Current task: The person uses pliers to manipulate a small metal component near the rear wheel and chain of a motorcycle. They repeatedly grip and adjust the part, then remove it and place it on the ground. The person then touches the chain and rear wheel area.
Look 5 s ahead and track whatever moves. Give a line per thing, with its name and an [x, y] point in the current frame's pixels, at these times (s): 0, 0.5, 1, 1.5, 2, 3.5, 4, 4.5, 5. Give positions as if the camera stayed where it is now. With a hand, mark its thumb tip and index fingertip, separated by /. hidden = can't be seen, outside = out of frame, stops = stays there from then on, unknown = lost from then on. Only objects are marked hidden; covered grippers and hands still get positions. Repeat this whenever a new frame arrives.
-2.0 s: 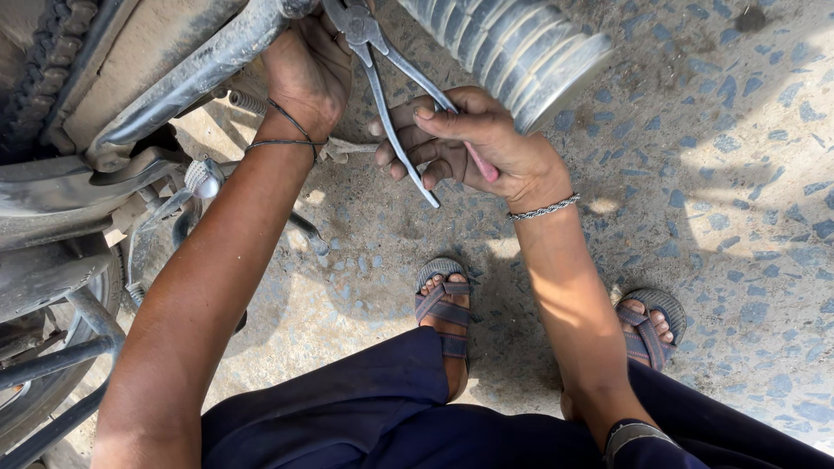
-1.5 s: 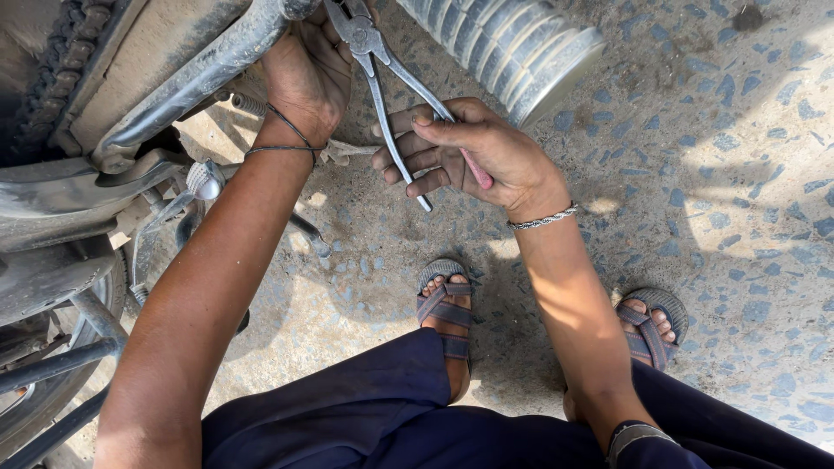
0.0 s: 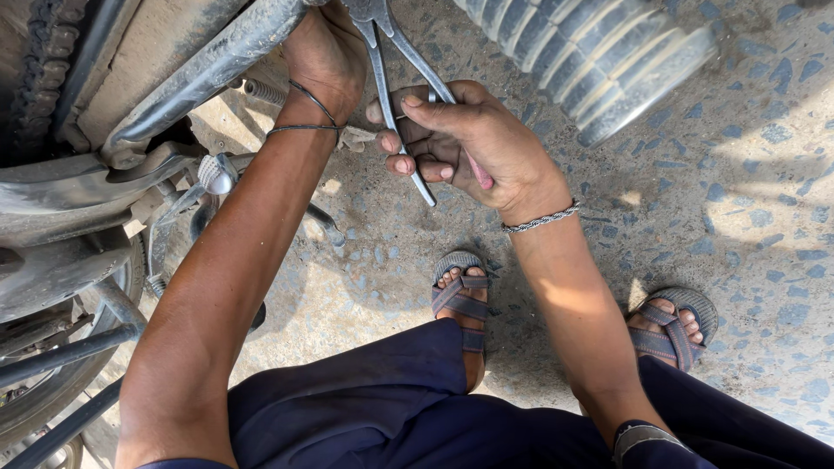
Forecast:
metal pliers with one pink grip: [396, 70] [402, 66] [399, 78] [431, 66] [419, 62] [408, 57] [407, 55] [413, 81] [416, 57]
right hand: [407, 100]/[392, 118] [411, 84]/[378, 99] [425, 111]/[379, 110] [435, 124]/[440, 98] [421, 111]/[427, 64] [411, 95]/[423, 88] [408, 88]/[419, 96] [415, 113]/[399, 107] [419, 90]/[443, 102]

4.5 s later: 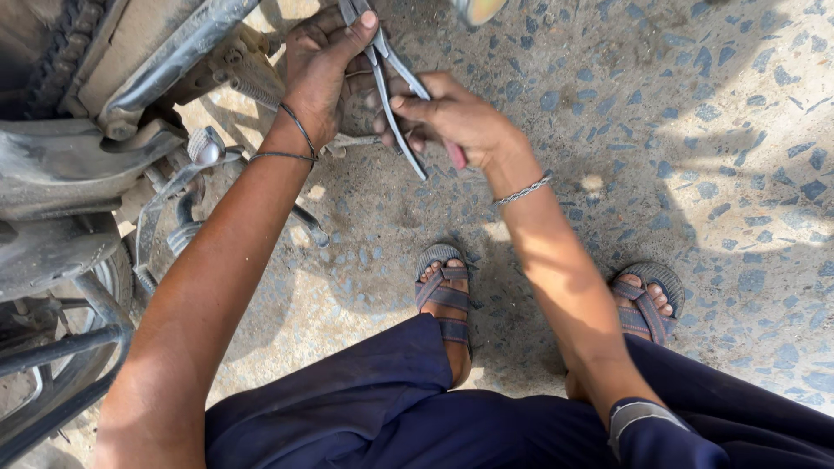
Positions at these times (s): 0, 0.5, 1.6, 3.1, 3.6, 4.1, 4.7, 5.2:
metal pliers with one pink grip: [388, 69] [389, 43] [389, 37] [383, 36] [385, 35] [382, 59] [362, 63] [359, 62]
left hand: [369, 19]/[370, 26] outside outside/[354, 1] outside outside outside outside outside
right hand: [392, 98]/[376, 95] [394, 74]/[418, 86] [402, 71]/[413, 76] [395, 67]/[408, 77] [374, 59]/[374, 74] [383, 83]/[377, 79] [370, 69]/[341, 78] [372, 53]/[329, 74]

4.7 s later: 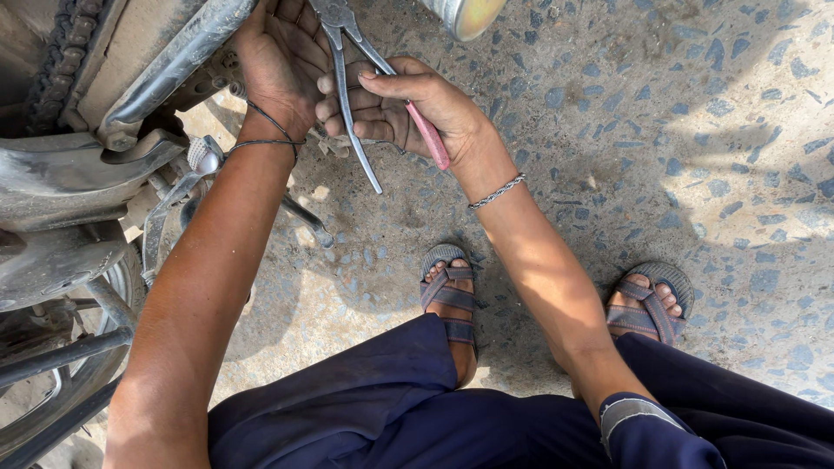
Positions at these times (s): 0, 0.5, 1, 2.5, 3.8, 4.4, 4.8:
metal pliers with one pink grip: [357, 68] [355, 67] [376, 50] [393, 99] [409, 25] [400, 45] [394, 70]
left hand: outside outside outside [365, 53]/[362, 57] outside outside [375, 11]/[372, 17]
right hand: [365, 74]/[337, 84] [368, 58]/[325, 80] [385, 41]/[352, 60] [406, 158]/[411, 170] [433, 87]/[452, 95] [412, 94]/[399, 102] [413, 124]/[398, 110]

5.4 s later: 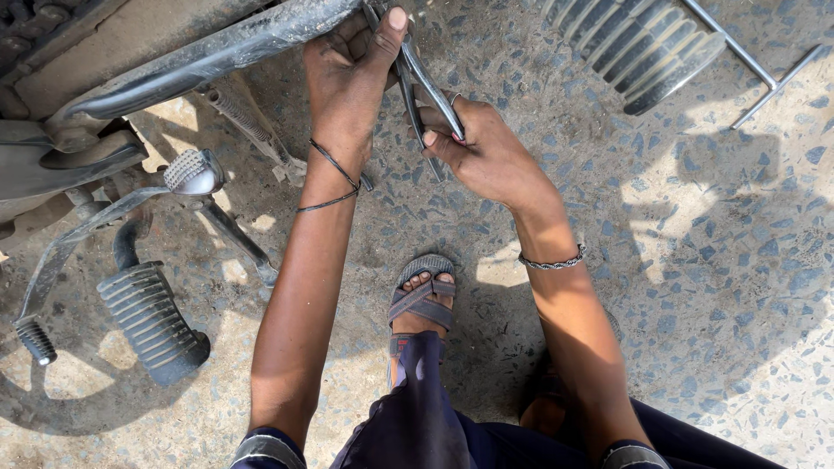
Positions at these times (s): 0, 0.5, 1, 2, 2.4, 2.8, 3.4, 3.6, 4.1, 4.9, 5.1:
metal pliers with one pink grip: [416, 81] [414, 78] [404, 78] [409, 91] [418, 82] [406, 96] [400, 112] [430, 97] [379, 112] [375, 96] [399, 135]
left hand: [398, 22]/[401, 30] [396, 23]/[398, 26] [398, 17]/[392, 51] [384, 36]/[389, 30] [385, 22]/[401, 27] [374, 32]/[383, 29] [367, 58]/[368, 47] [330, 42]/[327, 17] [291, 113]/[260, 59] [289, 119]/[258, 70] [297, 75]/[294, 43]
right hand: [425, 137]/[425, 138] [423, 136]/[419, 134] [409, 129]/[387, 122] [419, 143]/[413, 138] [421, 135]/[427, 136] [413, 144]/[407, 129] [410, 157]/[396, 163] [426, 152]/[423, 160] [396, 149]/[401, 165] [370, 125]/[382, 151] [388, 169]/[391, 191]

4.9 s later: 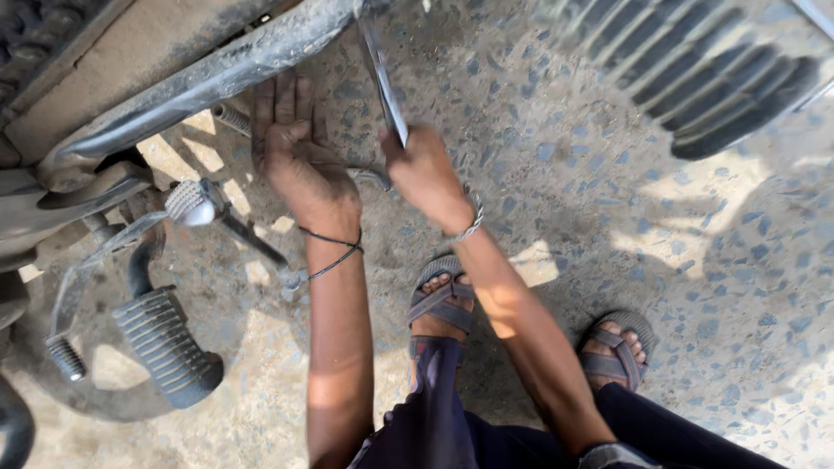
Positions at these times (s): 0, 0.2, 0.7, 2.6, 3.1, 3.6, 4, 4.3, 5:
metal pliers with one pink grip: [387, 94] [415, 132] [424, 121] [448, 82] [436, 82] [428, 86] [420, 110] [403, 124] [403, 122]
left hand: [296, 127]/[263, 75] [300, 82]/[297, 46] [310, 15]/outside [302, 22]/[319, 5] [312, 26]/[324, 23] [313, 23]/[322, 22] [314, 26]/[318, 34] [312, 25]/[330, 30] [275, 38]/[305, 29]
right hand: [383, 126]/[397, 152] [404, 169]/[408, 191] [426, 164]/[399, 142] [454, 135]/[456, 123] [445, 129]/[447, 124] [429, 133]/[421, 128] [423, 150]/[403, 136] [416, 145]/[371, 135] [418, 111]/[378, 134]

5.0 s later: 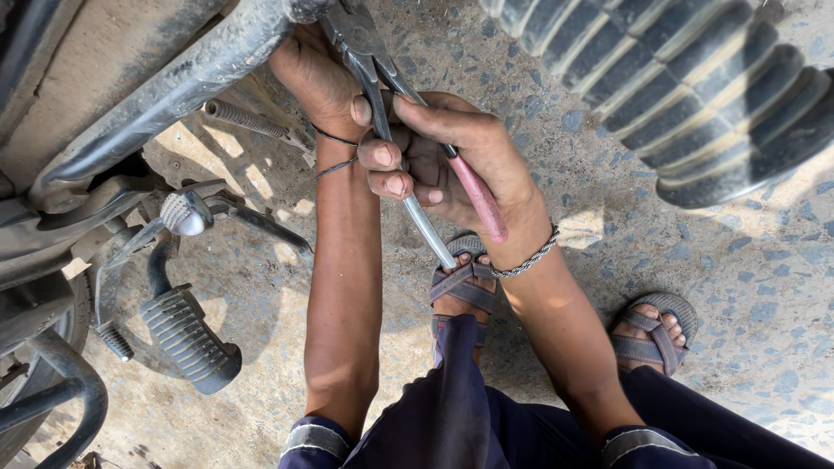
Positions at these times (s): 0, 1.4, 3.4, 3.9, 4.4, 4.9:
metal pliers with one pink grip: [394, 109] [402, 63] [471, 93] [436, 111] [417, 92] [388, 95]
left hand: [272, 17]/[302, 3] [290, 4]/outside outside [398, 59]/[418, 33] [377, 38]/[366, 22] [352, 24]/[356, 24]
right hand: [410, 96]/[368, 125] [420, 113]/[420, 92] [448, 130]/[433, 133] [429, 173]/[424, 184] [437, 178]/[477, 80] [404, 186]/[442, 80]

